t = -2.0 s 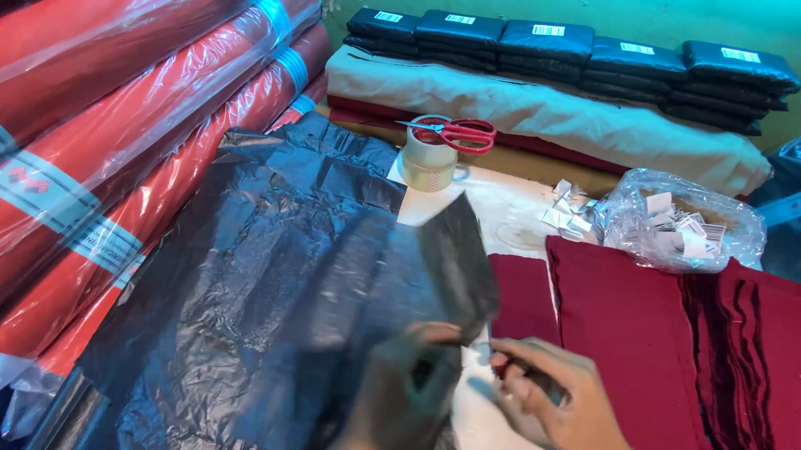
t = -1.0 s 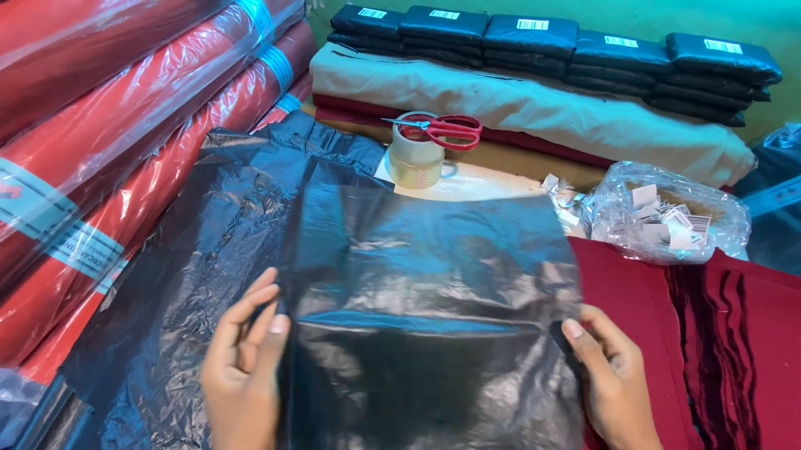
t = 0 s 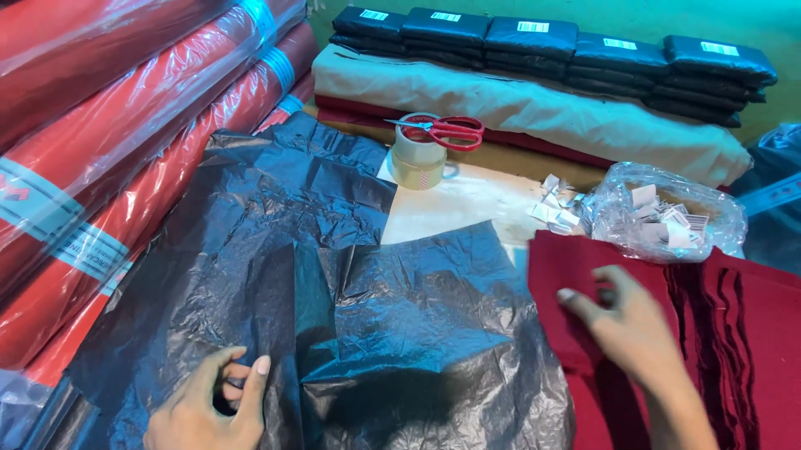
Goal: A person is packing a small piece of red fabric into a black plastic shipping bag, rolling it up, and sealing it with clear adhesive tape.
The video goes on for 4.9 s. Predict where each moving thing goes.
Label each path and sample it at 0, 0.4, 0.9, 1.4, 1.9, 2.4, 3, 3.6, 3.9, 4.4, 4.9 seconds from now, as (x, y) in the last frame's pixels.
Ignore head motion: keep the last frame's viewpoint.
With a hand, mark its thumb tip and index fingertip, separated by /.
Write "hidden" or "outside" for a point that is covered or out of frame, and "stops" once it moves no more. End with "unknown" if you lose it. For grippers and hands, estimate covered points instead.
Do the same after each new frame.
black plastic shipping bag: (413, 350) (389, 351) (364, 354) (430, 340) (456, 340) (461, 341) (462, 332) (463, 339) (461, 335) (465, 342) (461, 335)
small folded red fabric: (566, 300) (459, 341) (407, 362) (459, 383) hidden hidden hidden hidden hidden hidden hidden
left hand: (265, 358)/(243, 354) (247, 374)/(233, 403) (278, 372)/(281, 347) (430, 343)/(431, 308) (394, 332)/(409, 322) (473, 393)/(452, 319) (468, 367)/(465, 321) (459, 333)/(464, 292) (434, 291)/(449, 268) (457, 337)/(471, 306) (393, 362)/(438, 322)
right hand: (559, 293)/(584, 279) (470, 331)/(483, 296) (415, 358)/(430, 301) (487, 319)/(468, 312) (521, 345)/(511, 306) (523, 340)/(536, 290) (440, 399)/(476, 331) (428, 419)/(466, 340) (428, 419)/(468, 340) (428, 418)/(475, 338) (439, 409)/(445, 362)

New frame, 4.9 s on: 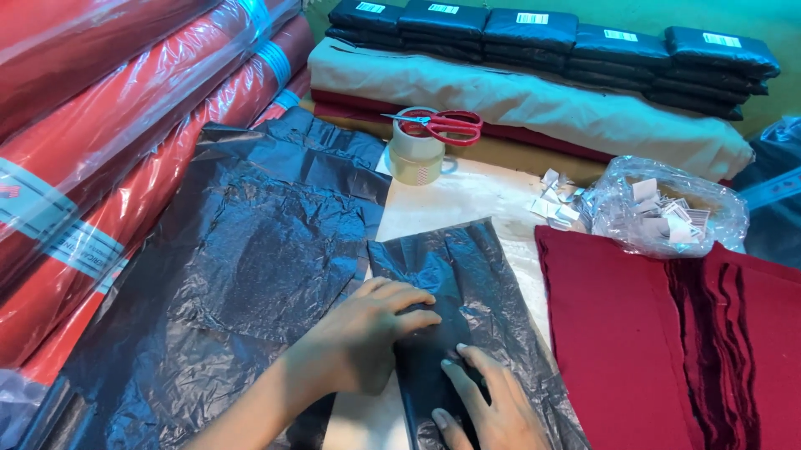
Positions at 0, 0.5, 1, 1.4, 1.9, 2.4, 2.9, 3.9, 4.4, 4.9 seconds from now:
black plastic shipping bag: (461, 335) (464, 334) (459, 342) (457, 344) (459, 347) (456, 350) (454, 350) (452, 356) (451, 353) (458, 328)
left hand: (391, 363)/(437, 322) (384, 376)/(447, 326) (446, 404)/(440, 339) (435, 412)/(431, 360) (430, 377)/(432, 345) (439, 384)/(441, 346) (422, 431)/(437, 357) (453, 421)/(446, 353) (429, 429)/(447, 357) (406, 361)/(417, 347)
right hand: (438, 409)/(445, 361) (421, 391)/(447, 338) (443, 428)/(462, 328) (465, 413)/(464, 347) (476, 405)/(466, 346) (465, 412)/(464, 358) (460, 432)/(458, 350) (454, 437)/(461, 356) (465, 437)/(472, 361) (499, 371)/(502, 365)

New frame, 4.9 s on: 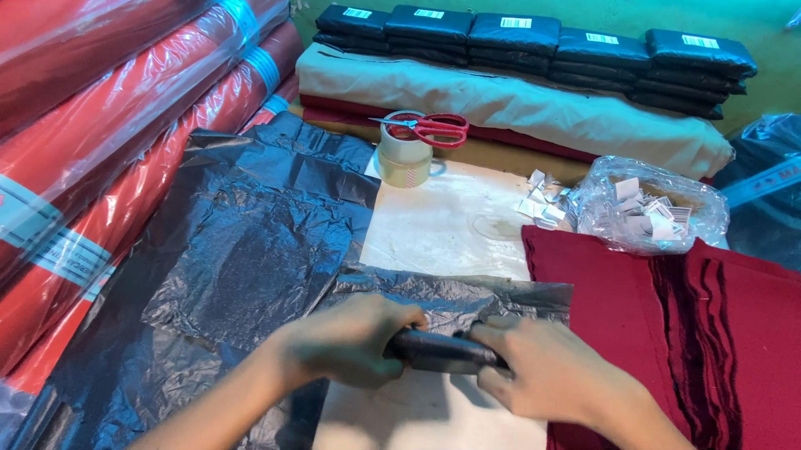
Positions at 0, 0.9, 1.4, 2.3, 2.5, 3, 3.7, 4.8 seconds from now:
black plastic shipping bag: (444, 331) (444, 315) (445, 321) (444, 319) (445, 319) (443, 317) (447, 264) (449, 263)
left hand: (393, 365)/(404, 351) (450, 353)/(447, 295) (449, 366)/(444, 293) (444, 365)/(421, 290) (431, 355)/(422, 286) (433, 362)/(436, 294) (420, 246)/(424, 229) (430, 265)/(430, 252)
right hand: (486, 372)/(489, 366) (449, 352)/(453, 293) (449, 363)/(455, 298) (460, 340)/(489, 280) (455, 367)/(480, 284) (475, 358)/(464, 304) (483, 255)/(474, 238) (471, 270)/(482, 258)

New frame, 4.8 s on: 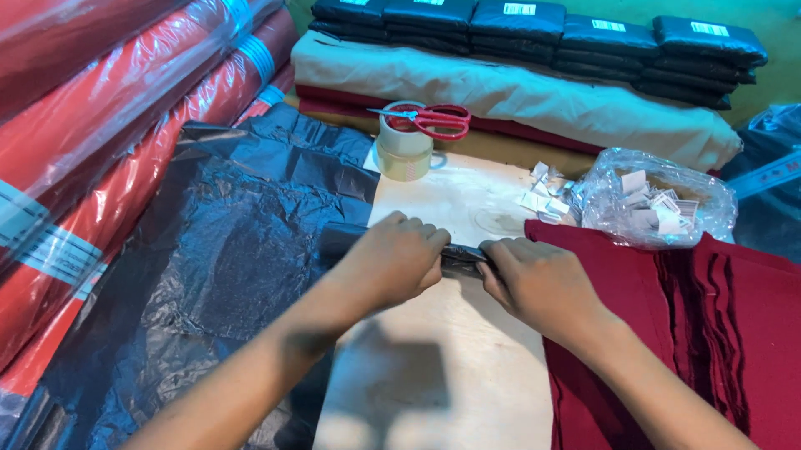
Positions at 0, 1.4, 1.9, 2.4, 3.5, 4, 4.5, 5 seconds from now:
black plastic shipping bag: (457, 260) (466, 359) (466, 368) (465, 371) (469, 373) (469, 377) (496, 381) (492, 386)
left hand: (438, 262)/(437, 248) (458, 393)/(477, 351) (460, 405)/(474, 362) (458, 403)/(474, 368) (474, 406)/(475, 360) (481, 409)/(480, 361) (502, 418)/(503, 365) (501, 418)/(498, 371)
right hand: (480, 267)/(491, 255) (489, 408)/(482, 354) (480, 417)/(477, 366) (480, 421)/(476, 375) (594, 420)/(596, 408) (610, 438)/(605, 439) (708, 433)/(698, 422) (505, 416)/(504, 367)

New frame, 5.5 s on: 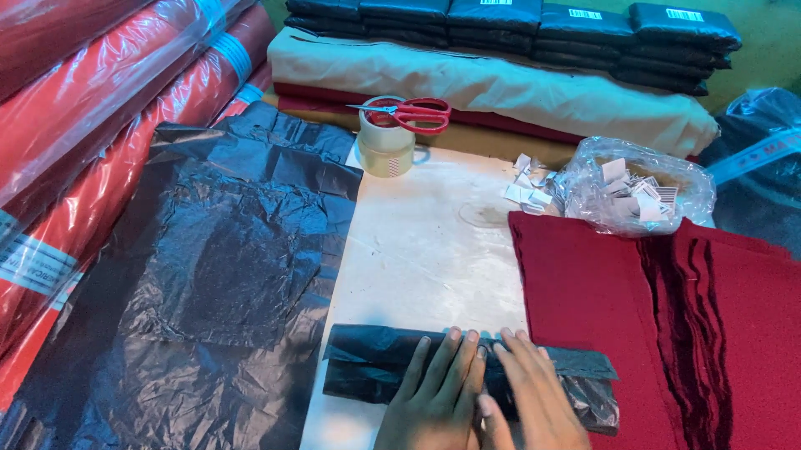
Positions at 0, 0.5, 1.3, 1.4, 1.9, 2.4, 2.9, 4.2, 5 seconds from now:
red-handled scissors: (408, 112) (408, 112) (408, 112) (408, 112) (408, 112) (408, 112) (408, 112) (421, 125) (619, 292)
clear tape roll: (386, 122) (386, 122) (386, 122) (386, 122) (386, 122) (386, 122) (386, 122) (398, 122) (482, 278)
left hand: (479, 395)/(484, 347) (478, 409)/(434, 327) (457, 390)/(392, 311) (451, 381)/(390, 311) (450, 384)/(414, 313) (463, 389)/(418, 307) (443, 331)/(433, 309) (404, 158)/(407, 140) (478, 322)/(476, 303)
right hand: (488, 397)/(491, 346) (478, 410)/(490, 350) (533, 406)/(555, 349) (532, 406)/(555, 350) (531, 407)/(556, 350) (534, 397)/(558, 343) (512, 365)/(508, 323) (506, 253)/(502, 234) (623, 345)/(621, 306)

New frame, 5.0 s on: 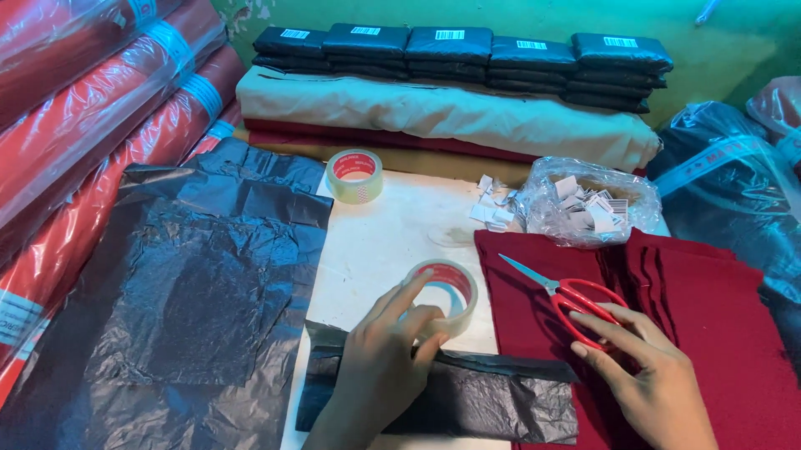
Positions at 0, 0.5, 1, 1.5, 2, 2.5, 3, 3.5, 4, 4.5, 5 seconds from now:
red-handled scissors: (573, 301) (565, 315) stops
clear tape roll: (441, 297) (427, 330) (417, 297) (434, 284) (428, 302) (441, 293) (440, 293) (438, 297) (436, 305) (431, 301) (427, 300)
left hand: (441, 341)/(437, 323) (428, 363)/(420, 344) (425, 338)/(415, 326) (408, 369)/(410, 362) (421, 284)/(415, 295) (436, 314)/(429, 301) (438, 328)/(432, 309) (443, 332)/(434, 320) (442, 330)/(434, 320) (444, 336)/(437, 330) (445, 337)/(436, 327)
right hand: (581, 352)/(577, 314) (578, 333)/(583, 311) (443, 318)/(432, 322) (448, 326)/(443, 309) (438, 345)/(431, 332) (449, 330)/(444, 314) (450, 331)/(446, 319) (453, 326)/(444, 318) (452, 333)/(445, 321) (460, 328)/(462, 289) (472, 316)/(472, 308)

